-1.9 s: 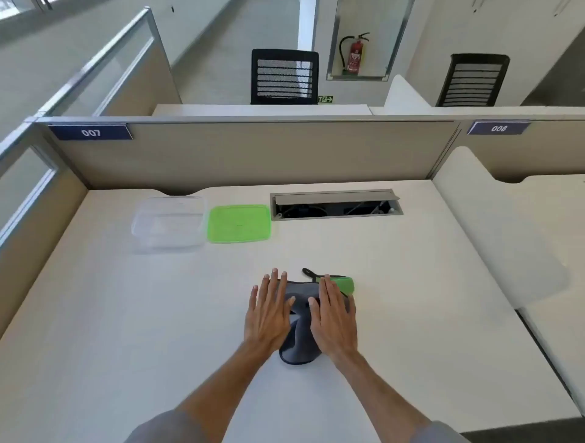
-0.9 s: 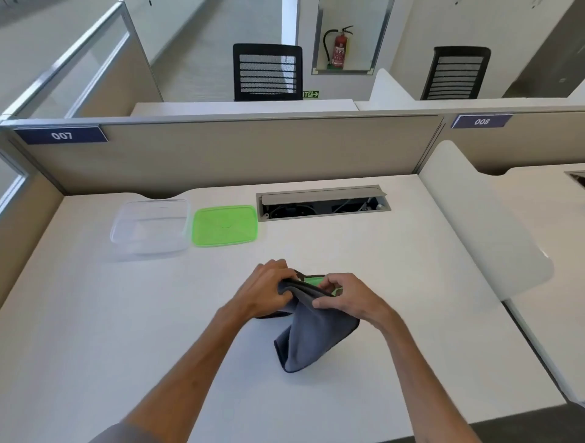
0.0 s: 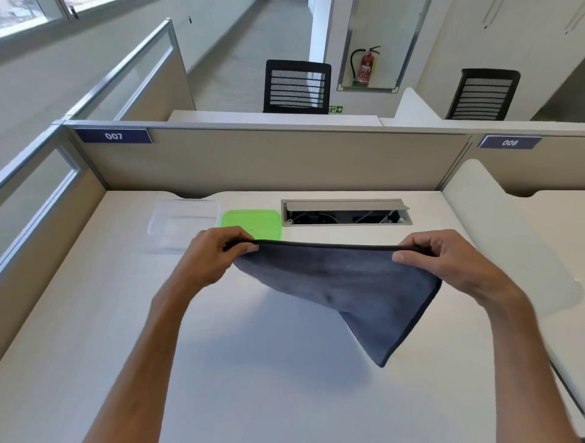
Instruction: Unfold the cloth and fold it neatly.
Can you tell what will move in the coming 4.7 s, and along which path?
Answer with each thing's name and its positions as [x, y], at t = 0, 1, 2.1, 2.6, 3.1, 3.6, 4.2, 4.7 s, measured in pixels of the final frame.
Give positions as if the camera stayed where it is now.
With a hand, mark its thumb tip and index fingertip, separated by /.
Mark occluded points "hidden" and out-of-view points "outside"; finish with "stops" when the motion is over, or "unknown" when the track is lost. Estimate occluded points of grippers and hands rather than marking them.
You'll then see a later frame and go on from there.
grey and green cloth: [352, 285] [331, 224] [314, 331] [315, 312] [312, 293] stops
left hand: [253, 245]/[252, 245] [253, 198]/[253, 197] [259, 402]/[259, 397] [261, 304]/[255, 306] [254, 266]/[256, 266] [254, 266]/[255, 267] [287, 305]/[285, 288] [283, 315]/[278, 295]
right hand: [394, 256]/[395, 262] [426, 203]/[425, 203] [387, 400]/[380, 395] [378, 310]/[374, 305] [368, 270]/[360, 266] [361, 265]/[356, 261] [333, 301]/[340, 278] [368, 311]/[388, 297]

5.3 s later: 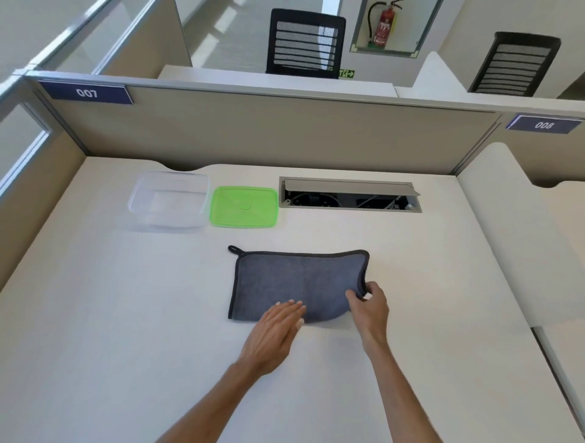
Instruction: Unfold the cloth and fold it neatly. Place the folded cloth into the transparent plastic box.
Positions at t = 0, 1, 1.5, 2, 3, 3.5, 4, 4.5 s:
grey and green cloth: [299, 285] [268, 282] [271, 283] [267, 285] [240, 296] [183, 231] [168, 181] [171, 174]
left hand: [299, 321]/[304, 305] [242, 279]/[239, 265] [248, 282]/[243, 253] [265, 267]/[263, 243] [224, 271]/[227, 279] [155, 209]/[160, 212] [140, 174]/[141, 170] [147, 168]/[142, 163]
right hand: [350, 295]/[356, 296] [297, 323]/[286, 288] [265, 326]/[285, 290] [292, 314]/[313, 309] [269, 281]/[274, 278] [216, 227]/[215, 225] [197, 182]/[202, 182] [194, 172]/[196, 174]

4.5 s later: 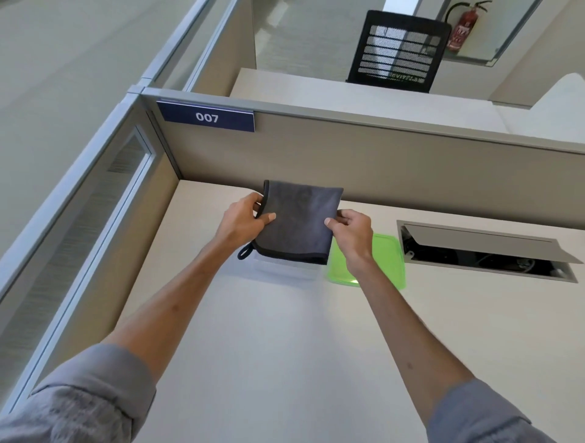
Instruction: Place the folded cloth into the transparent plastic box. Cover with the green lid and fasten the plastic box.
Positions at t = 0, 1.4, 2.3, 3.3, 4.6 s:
grey and green cloth: [297, 222] [290, 244] [292, 251] [299, 251] [300, 251]
green plastic lid: [373, 260] [373, 260] [373, 260] [367, 257] [353, 286]
left hand: [272, 213]/[264, 205] [260, 225]/[249, 231] [262, 243]/[275, 223] [296, 254]/[301, 235] [307, 278]/[309, 272]
right hand: [328, 224]/[329, 225] [330, 234]/[334, 239] [328, 250]/[319, 236] [370, 292]/[360, 275] [411, 266]/[415, 250]

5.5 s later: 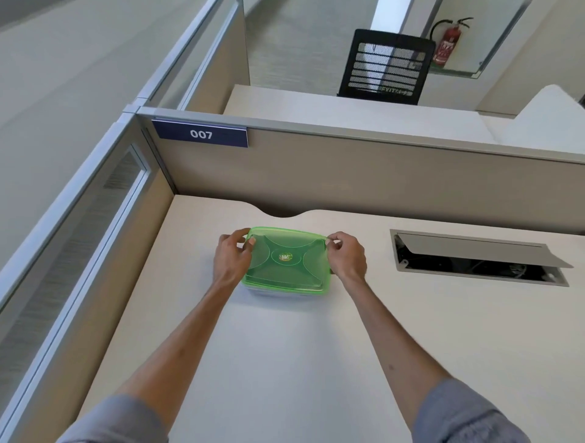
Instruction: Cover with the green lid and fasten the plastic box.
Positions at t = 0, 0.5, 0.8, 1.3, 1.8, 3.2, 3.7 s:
transparent plastic box: [285, 276] [285, 276] [285, 276] [285, 276] [285, 276] [290, 285] [298, 283]
green plastic lid: [286, 260] [286, 261] [286, 261] [285, 264] [285, 265] [289, 268] [297, 267]
left hand: [251, 236]/[248, 228] [249, 225]/[249, 232] [252, 232]/[251, 235] [248, 235]/[249, 237] [245, 269]/[237, 273] [249, 277]/[245, 264] [253, 271]/[253, 264]
right hand: [332, 242]/[327, 241] [331, 243]/[324, 243] [329, 245]/[327, 246] [328, 246]/[324, 248] [320, 281]/[325, 294] [325, 288]/[330, 300] [336, 284]/[344, 291]

